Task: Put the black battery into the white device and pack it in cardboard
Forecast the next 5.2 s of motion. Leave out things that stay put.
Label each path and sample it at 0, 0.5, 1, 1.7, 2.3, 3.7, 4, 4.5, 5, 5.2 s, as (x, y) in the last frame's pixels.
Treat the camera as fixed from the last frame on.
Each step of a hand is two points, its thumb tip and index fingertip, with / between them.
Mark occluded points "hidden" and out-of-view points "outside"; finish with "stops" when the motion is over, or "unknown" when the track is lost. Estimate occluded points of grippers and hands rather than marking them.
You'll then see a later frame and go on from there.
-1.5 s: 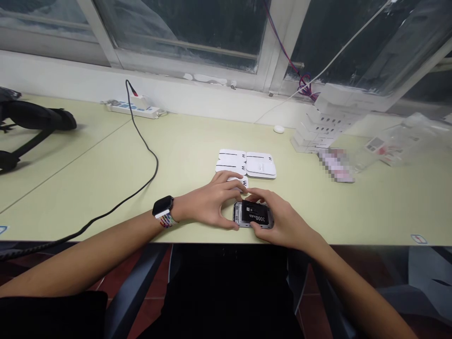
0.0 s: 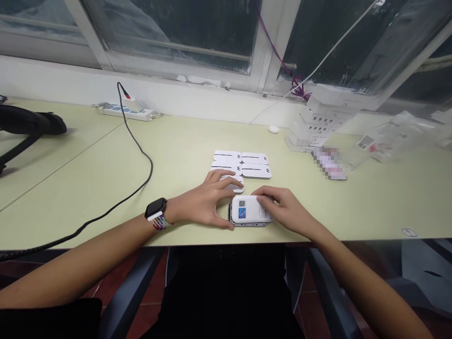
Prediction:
white pocket device: (250, 220) (248, 214) (247, 215) (247, 216) (248, 213) (246, 217) (262, 154) (251, 149) stops
left hand: (233, 232)/(242, 203) (234, 231)/(239, 205) (235, 232)/(246, 205) (235, 227)/(243, 207) (233, 223)/(235, 211) (240, 222)/(246, 212) (231, 193)/(238, 187) (230, 192)/(240, 187) (232, 193)/(241, 181) (233, 193)/(240, 180)
right hand: (258, 196)/(251, 202) (254, 202)/(250, 206) (253, 203)/(248, 205) (254, 204)/(248, 208) (256, 225)/(263, 218) (249, 231)/(243, 214) (264, 162)/(263, 155) (257, 151)/(247, 147) (246, 157)/(244, 150) (247, 160)/(244, 152)

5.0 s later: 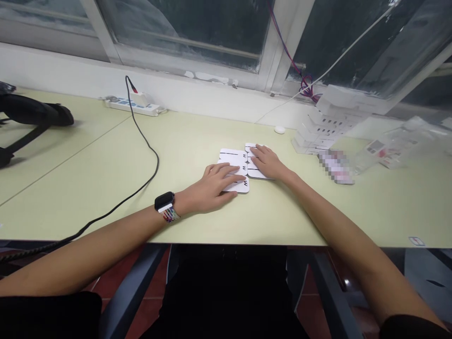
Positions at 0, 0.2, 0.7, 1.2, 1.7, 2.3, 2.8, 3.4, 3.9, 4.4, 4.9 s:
white pocket device: (257, 148) (258, 150) (259, 156) stops
white pocket device: (260, 171) (261, 176) (262, 184) (262, 187) (266, 199) (255, 217) (253, 216) (253, 215) (252, 214) (252, 216) (250, 218)
white pocket device: (258, 160) (259, 163) (261, 170) stops
left hand: (237, 194)/(246, 182) (238, 193)/(245, 180) (238, 193)/(244, 180) (238, 193)/(244, 179) (238, 192)/(245, 180) (247, 229)/(258, 195) (247, 224)/(254, 206) stops
right hand: (251, 157)/(249, 150) (253, 160)/(250, 153) (253, 167)/(251, 159) (251, 169)/(251, 159) (269, 213)/(259, 203) (257, 200)/(255, 204) (274, 228)/(263, 221) (270, 221)/(264, 224) (268, 229)/(260, 222) (259, 223)/(257, 212) (266, 215)/(254, 209)

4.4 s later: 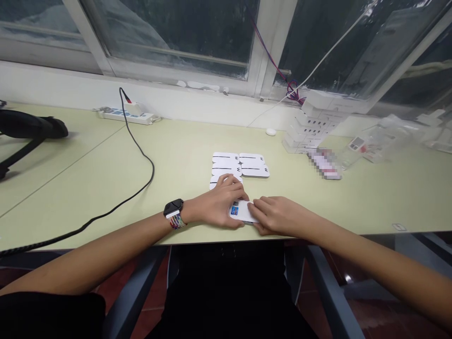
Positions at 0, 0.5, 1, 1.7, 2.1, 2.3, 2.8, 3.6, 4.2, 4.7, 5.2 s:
black battery: hidden hidden (248, 209) (248, 209) (248, 209) (247, 210) (244, 208) (260, 195) (277, 208) stops
white back cover: (246, 211) (246, 209) (256, 195) (231, 181) stops
left hand: (244, 226)/(247, 206) (244, 225)/(246, 205) (247, 227)/(243, 199) (226, 184)/(225, 175) (226, 182)/(227, 173) (232, 222)/(237, 194) (237, 224)/(240, 201) (233, 221)/(240, 200) (233, 222)/(237, 200) stops
right hand: (254, 220)/(253, 210) (261, 212)/(249, 207) (271, 192)/(264, 191) (239, 173)/(234, 175) (239, 174)/(239, 175) (243, 203)/(243, 207) (240, 211)/(240, 216) (258, 209)/(259, 203) (285, 216)/(285, 193) (284, 216)/(283, 199) (285, 215)/(282, 199)

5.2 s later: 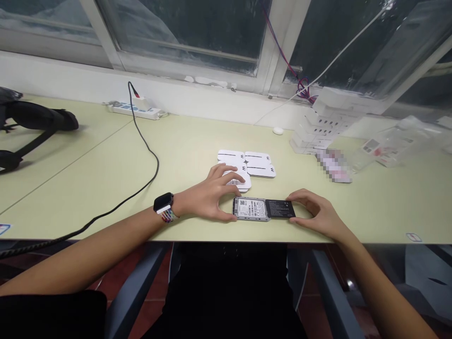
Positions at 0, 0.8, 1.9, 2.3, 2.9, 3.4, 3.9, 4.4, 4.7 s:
black battery: (280, 209) (278, 208) (254, 206) (250, 207) (252, 206) (252, 206) hidden hidden hidden
white back cover: (237, 181) (237, 181) (237, 181) (237, 181) (239, 181) (262, 184) (255, 203) stops
left hand: (237, 222)/(240, 200) (236, 223)/(240, 200) (237, 221)/(246, 196) (238, 220)/(244, 199) (237, 222)/(242, 198) (239, 216)/(241, 196) (240, 220)/(244, 196) (240, 213)/(247, 200) (242, 218)/(246, 203)
right hand: (290, 218)/(288, 201) (287, 215)/(289, 199) (248, 215)/(238, 197) (260, 211)/(243, 208) (250, 188)/(241, 187) (277, 182)/(273, 183) (268, 197)/(265, 195) (270, 208)/(263, 204) (269, 217)/(261, 204)

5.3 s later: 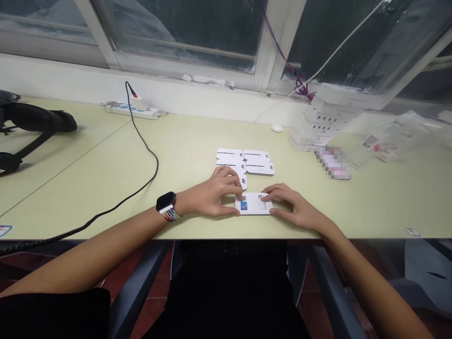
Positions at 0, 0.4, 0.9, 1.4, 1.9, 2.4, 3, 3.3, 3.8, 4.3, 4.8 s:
white pocket device: (256, 154) (256, 154) (256, 154) (256, 154) (256, 154) (256, 154) (256, 154) (256, 154) (256, 158) (257, 167) (258, 168)
white pocket device: (254, 204) (255, 205) (256, 205) (257, 208) (256, 208) (261, 210) (255, 146) (256, 147) (254, 146) (256, 154) (256, 155)
white pocket device: (260, 168) (260, 168) (260, 168) (260, 168) (260, 168) (260, 168) (260, 168) (260, 168) (257, 170) (259, 182) (259, 184)
white back cover: (254, 203) (255, 205) (256, 206) (257, 212) hidden hidden hidden hidden hidden hidden hidden
left hand: (242, 216)/(242, 204) (239, 215)/(248, 201) (244, 216)/(249, 198) (251, 215)/(242, 213) (249, 216)/(249, 212) (241, 195)/(246, 193) (236, 192)/(242, 176) stops
right hand: (270, 210)/(261, 203) (270, 215)/(262, 200) (267, 215)/(261, 191) (265, 214)/(266, 215) (268, 212)/(257, 207) (262, 221)/(260, 206) (254, 149)/(251, 147) (258, 148)/(252, 145) (251, 158)/(248, 152) (252, 167)/(249, 160) (252, 169)/(248, 160)

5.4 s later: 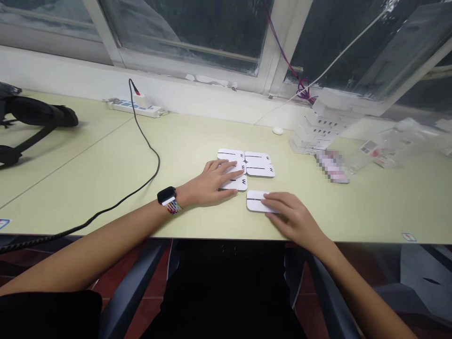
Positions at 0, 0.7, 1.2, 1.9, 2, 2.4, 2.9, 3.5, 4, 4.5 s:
white pocket device: (264, 202) (246, 210) (244, 214) (245, 213) (245, 213) (246, 213) (244, 217) (248, 211) (246, 210) (242, 209)
white back cover: hidden (246, 209) (244, 213) (244, 212) (244, 212) (244, 212) (246, 209) (269, 173) (259, 165) (258, 166)
left hand: (238, 192)/(245, 173) (238, 219)/(248, 199) (240, 223)/(245, 205) (239, 224)/(246, 206) (239, 224)/(247, 206) (238, 224)/(247, 207) (239, 224)/(252, 204) (247, 225)/(254, 185) (240, 226)/(251, 190) (237, 222)/(251, 183)
right hand: (270, 213)/(260, 200) (257, 200)/(254, 201) (264, 225)/(257, 220) (264, 218)/(252, 215) (263, 218)/(252, 215) (262, 221)/(253, 219) (260, 224)/(252, 212) (275, 171)/(274, 169) (272, 166)/(271, 162) (241, 209)/(242, 215)

